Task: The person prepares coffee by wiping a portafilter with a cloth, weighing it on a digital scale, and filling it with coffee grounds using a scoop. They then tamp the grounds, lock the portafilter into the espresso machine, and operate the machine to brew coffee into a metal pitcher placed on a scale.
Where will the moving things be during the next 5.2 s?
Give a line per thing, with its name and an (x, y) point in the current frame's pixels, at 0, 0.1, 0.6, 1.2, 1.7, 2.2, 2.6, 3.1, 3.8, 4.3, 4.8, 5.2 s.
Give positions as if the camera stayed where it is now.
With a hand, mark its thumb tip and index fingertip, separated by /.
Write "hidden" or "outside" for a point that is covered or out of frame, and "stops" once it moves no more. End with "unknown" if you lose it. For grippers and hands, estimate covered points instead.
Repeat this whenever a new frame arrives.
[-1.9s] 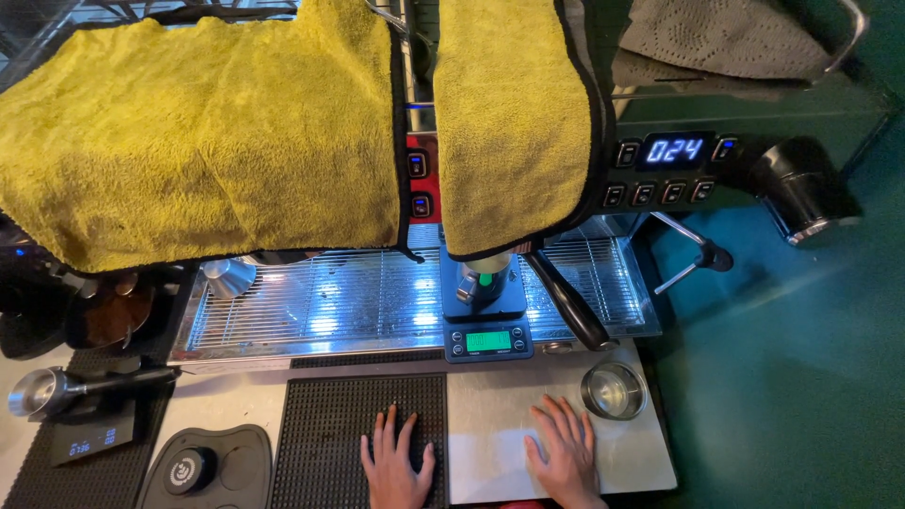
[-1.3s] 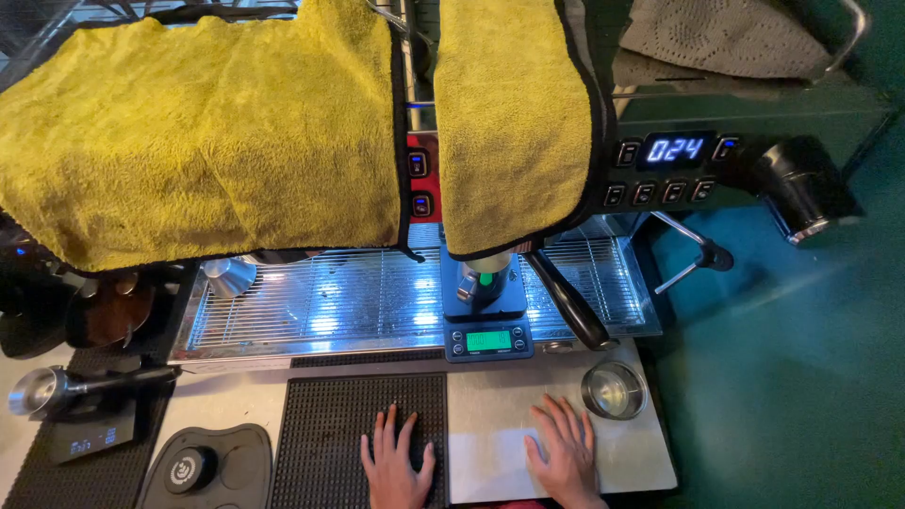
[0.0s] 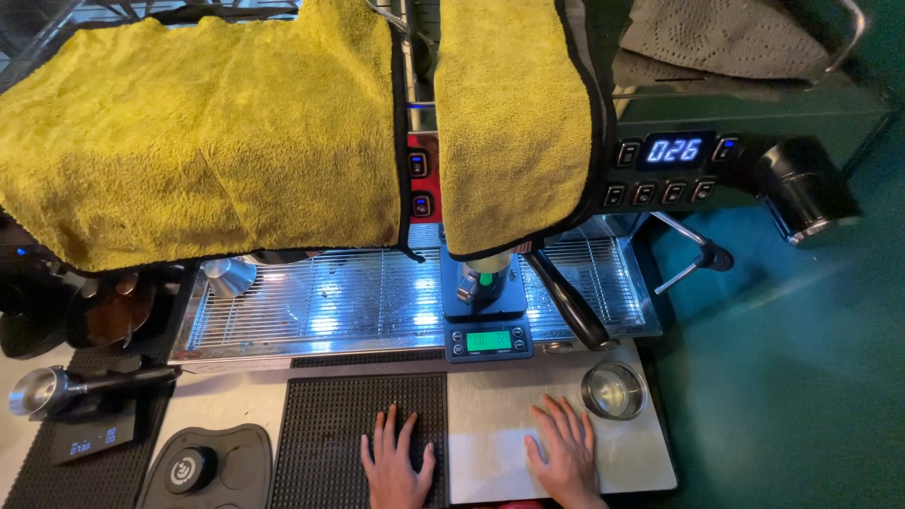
right hand: (528, 438)/(533, 410) (528, 438)/(532, 410) (528, 438)/(532, 410) (528, 439)/(532, 409) (528, 439)/(532, 410) (528, 439)/(532, 409) (528, 439)/(533, 410) (528, 440)/(532, 410) (564, 420)/(564, 400) (642, 254)/(724, 180) (640, 237)/(722, 159) (657, 255)/(739, 180)

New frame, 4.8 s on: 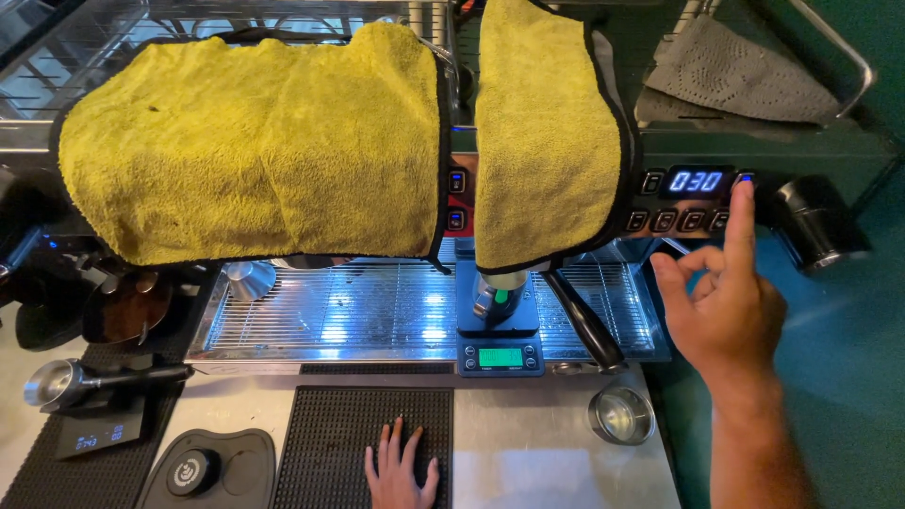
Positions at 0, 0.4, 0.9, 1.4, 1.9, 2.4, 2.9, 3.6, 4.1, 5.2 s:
black scale with green display: (499, 334) (499, 334) (499, 334) (499, 334) (495, 332) (431, 331) (405, 330) stops
small metal pitcher: (499, 296) (499, 296) (499, 296) (499, 296) (496, 292) (429, 285) (400, 286) stops
black-handled spouted portafilter: (574, 310) (574, 310) (574, 310) (574, 310) (574, 310) (574, 310) (574, 310) (580, 310) (449, 284) (548, 343)
left hand: (435, 461)/(419, 429) (435, 461)/(419, 429) (437, 458)/(422, 431) (474, 379)/(458, 341) (466, 377)/(452, 342) (394, 374)/(382, 345) (363, 378)/(351, 348) (492, 457)/(474, 414) (481, 450)/(461, 410) (479, 452)/(463, 412)
right hand: (664, 259)/(747, 189) (682, 276)/(764, 209) (555, 429)/(545, 416) (554, 361)/(558, 340) (540, 366)/(540, 342) (473, 365)/(481, 337) (446, 368)/(452, 340) (563, 288)/(545, 292) (467, 270)/(468, 269) (546, 359)/(524, 344)

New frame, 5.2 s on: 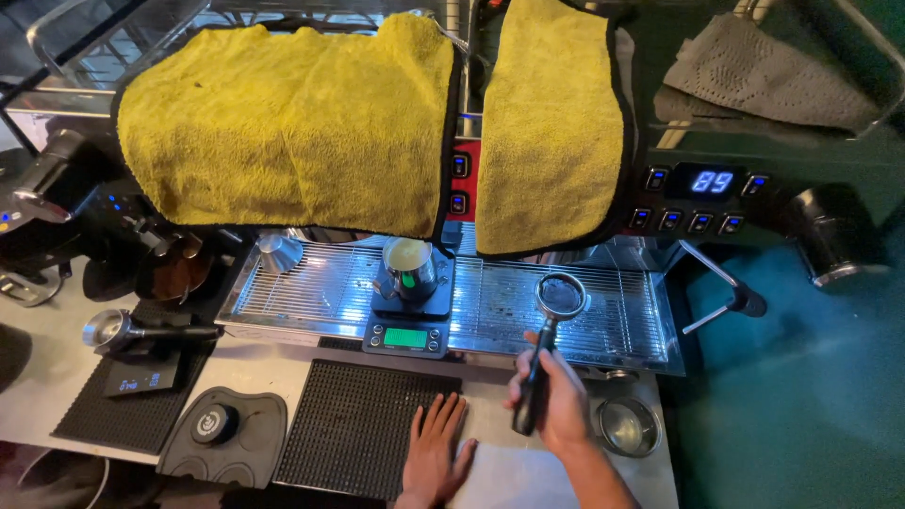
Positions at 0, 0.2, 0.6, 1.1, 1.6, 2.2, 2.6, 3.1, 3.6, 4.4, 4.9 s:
black-handled spouted portafilter: (546, 336) (559, 378) (421, 440) outside (59, 493) (70, 489) (53, 496) (64, 499) outside outside outside
gray-brown wiping cloth: hidden (38, 504) (38, 504) (38, 504) (38, 504) outside outside outside outside outside outside
left hand: (474, 440)/(463, 400) (473, 442)/(468, 411) (390, 485)/(387, 464) outside outside outside outside outside outside outside outside
right hand: (543, 353)/(524, 337) (567, 388)/(533, 379) (437, 454)/(410, 458) outside (78, 498)/(76, 504) outside/(85, 475) outside/(73, 482) outside/(80, 487) outside outside outside

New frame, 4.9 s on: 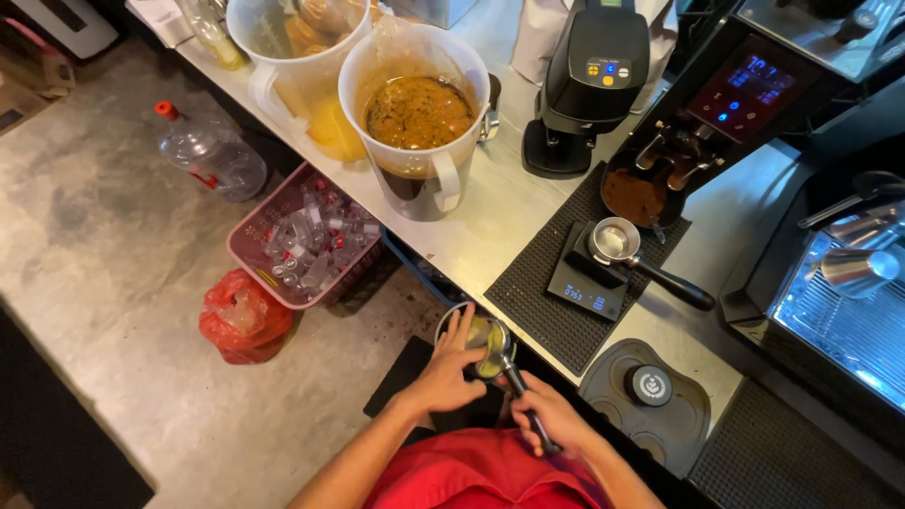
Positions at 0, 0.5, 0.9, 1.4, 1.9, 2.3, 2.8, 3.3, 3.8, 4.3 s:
gray-brown wiping cloth: (482, 344) (481, 348) (449, 340) (446, 347) (462, 344) (470, 341) (469, 343) (467, 332) (474, 358) (424, 344)
left hand: (481, 386)/(477, 381) (486, 387)/(481, 339) (444, 339)/(447, 359) (432, 344)/(442, 356) (464, 341)/(485, 346) (475, 362)/(479, 358) (457, 365)/(477, 329) (473, 375)/(487, 329) (477, 373)/(483, 368) (397, 337)/(381, 330)
right hand: (516, 406)/(497, 384) (515, 393)/(501, 380) (508, 397)/(510, 353) (504, 394)/(507, 360) (514, 405)/(497, 384) (527, 390)/(501, 386) (519, 392)/(495, 385) (512, 393)/(491, 387) (518, 392)/(501, 386) (504, 397)/(510, 361)

